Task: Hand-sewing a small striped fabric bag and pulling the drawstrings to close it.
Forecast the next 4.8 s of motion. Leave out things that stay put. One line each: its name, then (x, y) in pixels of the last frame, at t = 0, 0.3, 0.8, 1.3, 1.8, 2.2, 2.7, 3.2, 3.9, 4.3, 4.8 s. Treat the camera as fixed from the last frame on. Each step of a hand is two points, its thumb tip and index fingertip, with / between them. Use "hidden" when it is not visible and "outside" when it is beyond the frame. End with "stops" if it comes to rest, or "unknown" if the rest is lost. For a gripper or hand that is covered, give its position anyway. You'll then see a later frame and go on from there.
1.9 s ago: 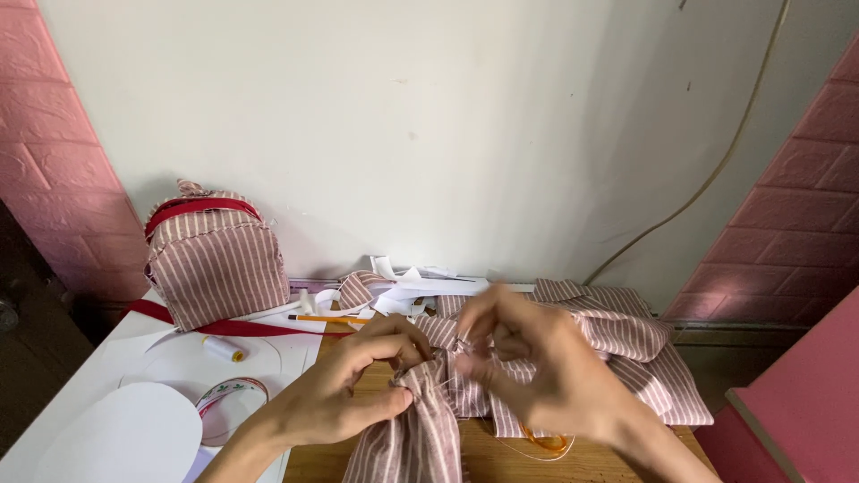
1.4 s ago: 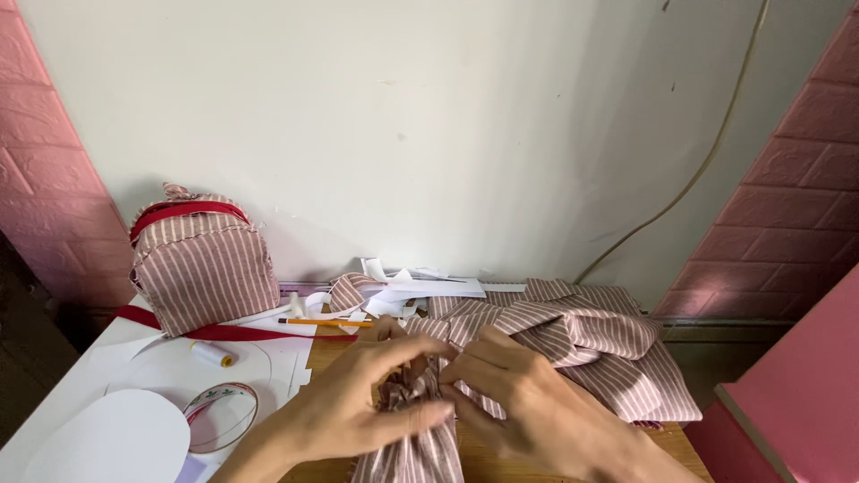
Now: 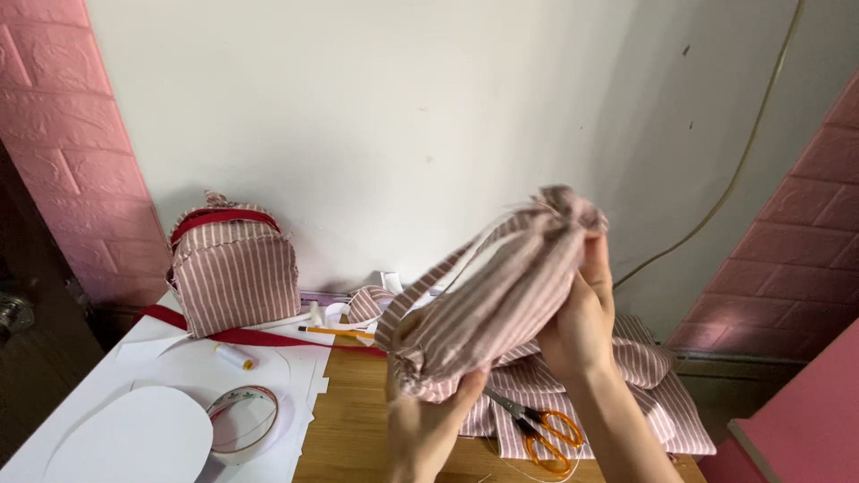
pink striped drawstring bag: (494, 298) (506, 333) (448, 325) (441, 323) (437, 295) (472, 328) (462, 325) (448, 313) (451, 322) (453, 313) (432, 329)
left hand: (484, 376)/(426, 313) (477, 411)/(421, 354) (392, 374)/(393, 356) (381, 343)/(426, 343) (415, 347)/(406, 336) (445, 372)/(485, 362) (432, 351)/(463, 355) (423, 353)/(434, 345) (426, 361)/(427, 366) (421, 352)/(433, 342) (399, 361)/(391, 338)
right hand: (557, 252)/(570, 207) (571, 258)/(587, 259) (531, 240)/(531, 236) (515, 236)/(517, 232) (528, 224)/(532, 194) (542, 229)/(550, 237) (515, 229)/(518, 233) (507, 253)/(505, 249) (513, 268)/(511, 270) (519, 260)/(518, 256) (525, 275)/(527, 269)

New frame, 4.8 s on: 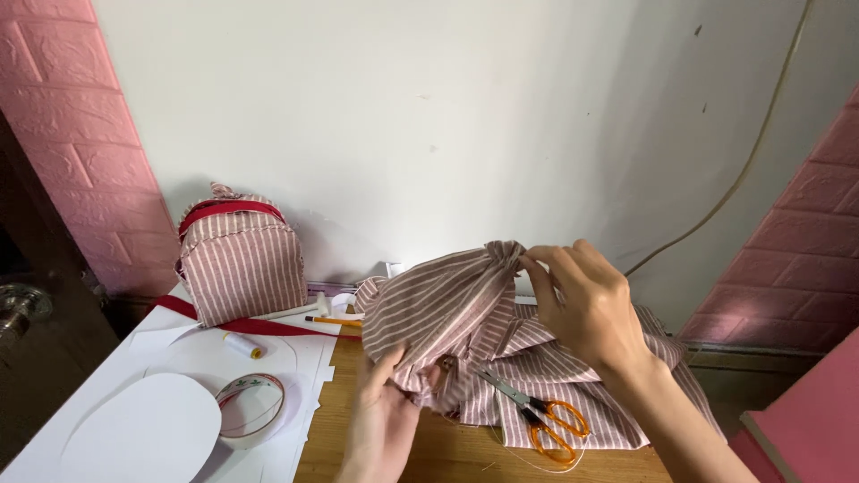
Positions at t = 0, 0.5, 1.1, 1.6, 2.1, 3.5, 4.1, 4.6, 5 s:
pink striped drawstring bag: (432, 319) (440, 330) (445, 329) (428, 321) (436, 335) (486, 401) (406, 387) (407, 379) (457, 385)
sewing needle with white thread: hidden hidden hidden hidden hidden (512, 320) (468, 293) (429, 300) (449, 299)
left hand: (400, 351)/(393, 329) (429, 379)/(422, 363) (424, 380)/(461, 378) (395, 354)/(417, 359) (435, 399)/(405, 365) (513, 350)/(506, 322) (456, 322)/(454, 289) (421, 331)/(410, 314) (436, 336)/(441, 320)
right hand: (526, 265)/(528, 259) (523, 244)/(521, 244) (520, 228)/(520, 232) (514, 252)/(523, 250) (542, 226)/(548, 232) (509, 329)/(509, 326) (478, 303)/(473, 296) (438, 311)/(428, 305) (459, 319)/(454, 309)

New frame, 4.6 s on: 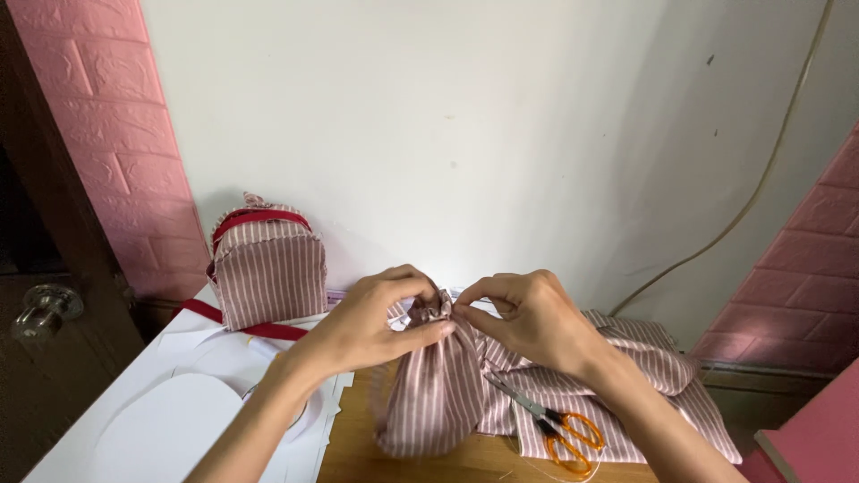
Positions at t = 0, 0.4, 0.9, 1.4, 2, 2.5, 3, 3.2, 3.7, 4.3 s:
pink striped drawstring bag: (432, 382) (480, 390) (439, 391) (464, 370) (491, 381) (496, 393) (422, 366) (405, 367) (415, 400) (424, 359)
sewing needle with white thread: (454, 307) (472, 307) (487, 301) (497, 271) (492, 273) (491, 278) (517, 274) (519, 277) hidden hidden
left hand: (447, 336)/(435, 320) (460, 341)/(464, 327) (485, 311)/(491, 283) (490, 330)/(490, 275) (473, 344)/(488, 290) (495, 319)/(506, 311) (451, 316)/(458, 291) (430, 320)/(440, 278) (438, 305)/(445, 276) (459, 338)/(436, 253)
right hand: (462, 318)/(453, 311) (482, 326)/(476, 317) (497, 316)/(487, 313) (503, 273)/(496, 282) (502, 287)/(486, 284) (492, 283)/(492, 281) (528, 276)/(523, 271) (529, 278)/(525, 274) (504, 309)/(496, 271) (460, 327)/(451, 331)

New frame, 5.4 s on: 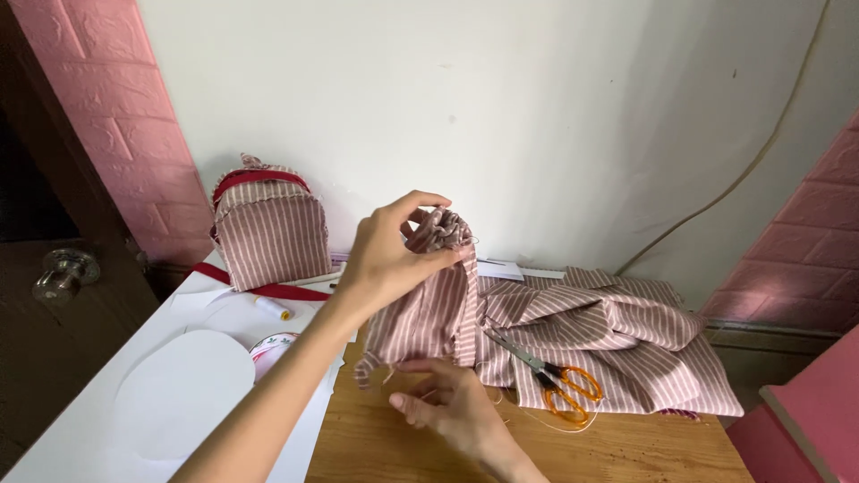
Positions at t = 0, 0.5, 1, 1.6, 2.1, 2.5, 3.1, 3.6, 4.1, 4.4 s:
pink striped drawstring bag: (423, 306) (411, 316) (400, 297) (408, 297) (409, 302) (411, 304) (416, 303) (409, 295) (401, 299) (408, 308)
left hand: (469, 254)/(447, 207) (433, 281)/(419, 229) (396, 385)/(390, 348) (400, 358)/(399, 338) (395, 341)/(393, 353) (400, 361)/(393, 361) (405, 341)/(407, 343) (408, 292)/(411, 283) (408, 272)/(412, 258) (402, 240)/(409, 240)
right hand: (393, 404)/(396, 373) (420, 353)/(425, 352) (413, 333)/(408, 299) (407, 287)/(401, 258) (410, 286)/(409, 260) (406, 291)/(405, 263) (426, 292)/(424, 275) (419, 327)/(418, 323) (379, 351)/(380, 345) (368, 375)/(374, 377)

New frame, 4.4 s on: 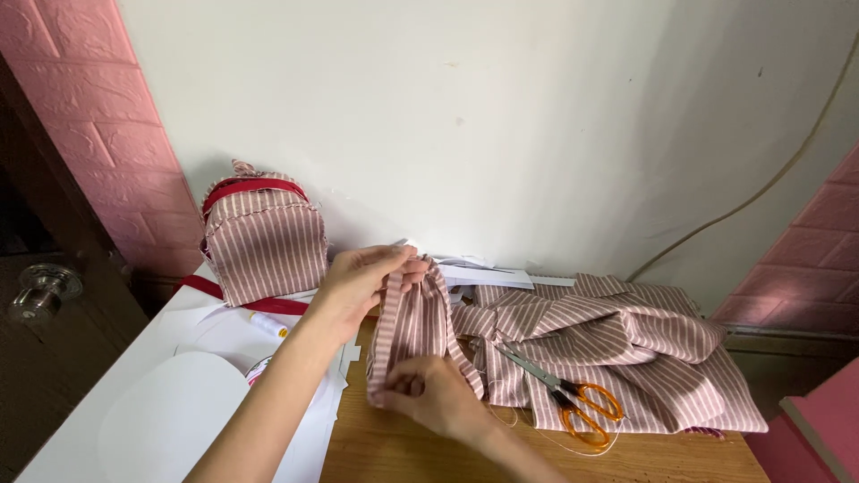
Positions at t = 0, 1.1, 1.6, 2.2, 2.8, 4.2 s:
pink striped drawstring bag: (419, 329) (430, 331) (434, 324) (425, 324) (417, 328) (447, 354)
left hand: (411, 255)/(418, 254) (433, 295)/(437, 265) (409, 294)/(415, 280) (413, 353)/(416, 358) (404, 353)/(388, 367) (455, 323)/(436, 346)
right hand: (375, 399)/(382, 401) (393, 384)/(402, 380) (391, 381)/(406, 376) (466, 283)/(467, 275) (427, 288)/(425, 282) (474, 342)/(460, 343)

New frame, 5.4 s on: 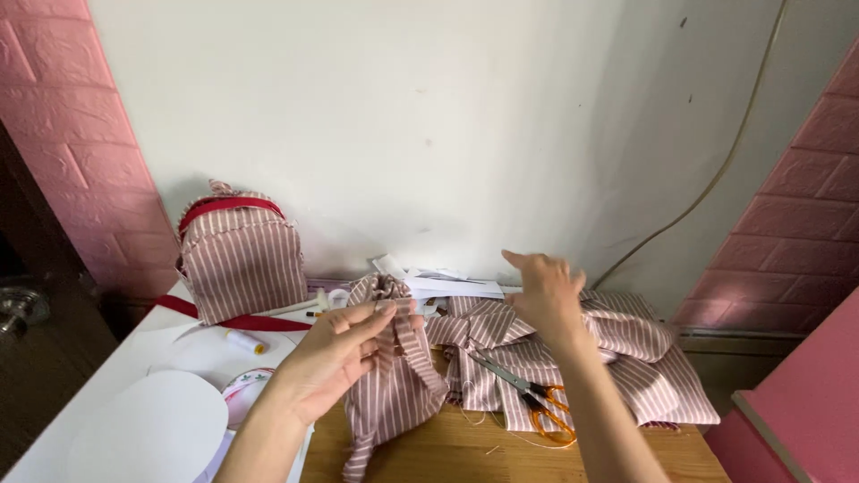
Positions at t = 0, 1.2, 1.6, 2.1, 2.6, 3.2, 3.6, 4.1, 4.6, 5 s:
pink striped drawstring bag: (389, 369) (393, 367) (394, 361) (386, 372) (393, 371) (410, 381) (426, 386) (412, 405) (420, 386) (432, 411)
left hand: (391, 318)/(411, 309) (421, 311)/(427, 314) (391, 350)/(405, 314) (373, 342)/(382, 342) (412, 412)/(416, 387) (363, 356)/(356, 314) (407, 358)/(399, 364) (393, 319)/(400, 345) (453, 392)/(438, 398) (440, 359)/(442, 327)
right hand: (486, 279)/(483, 242) (360, 462)/(373, 435) (373, 429)/(376, 430) (413, 330)/(412, 309) (402, 308)/(398, 310) (447, 304)/(438, 288) (438, 322)/(441, 306) (465, 312)/(463, 305) (442, 335)/(423, 345) (459, 329)/(444, 337)

